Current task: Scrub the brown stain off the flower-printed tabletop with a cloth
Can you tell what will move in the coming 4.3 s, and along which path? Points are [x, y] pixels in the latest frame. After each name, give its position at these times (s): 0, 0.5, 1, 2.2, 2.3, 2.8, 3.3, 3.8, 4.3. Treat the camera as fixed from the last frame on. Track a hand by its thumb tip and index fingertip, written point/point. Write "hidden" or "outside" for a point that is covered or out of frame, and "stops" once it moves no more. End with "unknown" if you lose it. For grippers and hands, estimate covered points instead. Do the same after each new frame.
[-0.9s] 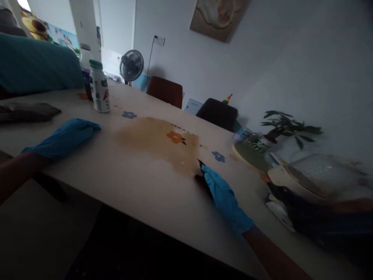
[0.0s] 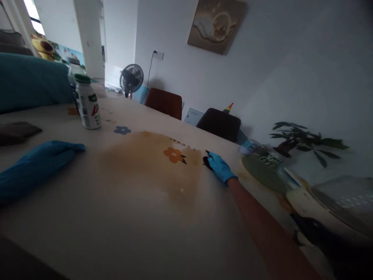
small black cloth: [207, 161] [205, 154] [205, 174] [210, 197] [210, 198] [199, 201] [192, 183] [196, 152] [193, 151]
right hand: [208, 157]/[207, 153] [204, 151]/[199, 145] [204, 172]/[196, 164] unknown

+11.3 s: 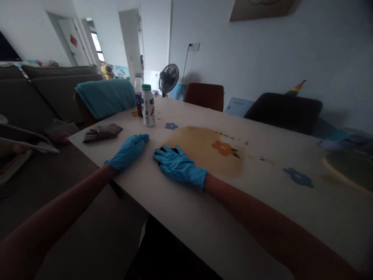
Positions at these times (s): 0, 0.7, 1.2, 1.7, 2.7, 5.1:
small black cloth: [166, 154] [165, 147] [216, 172] [220, 172] [186, 126] [203, 126]
left hand: [142, 140]/[147, 137] [144, 141]/[149, 136] [144, 143]/[148, 138] [144, 143]/[147, 136] [144, 143]/[146, 135] [139, 148]/[140, 137]
right hand: [160, 166]/[153, 156] [161, 156]/[154, 148] [217, 185]/[205, 172] [221, 183]/[208, 170] [182, 127]/[179, 124] [198, 127]/[200, 123]

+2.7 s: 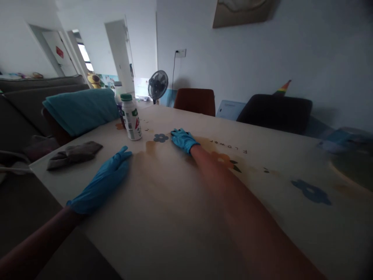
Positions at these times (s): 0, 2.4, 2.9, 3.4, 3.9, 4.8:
small black cloth: [177, 135] [196, 134] [220, 141] [265, 167] [259, 206] [255, 156]
right hand: [172, 138]/[169, 134] [190, 135]/[192, 131] [211, 142]/[213, 136] [259, 171]/[250, 161] [259, 227]/[242, 200] [249, 158]/[245, 152]

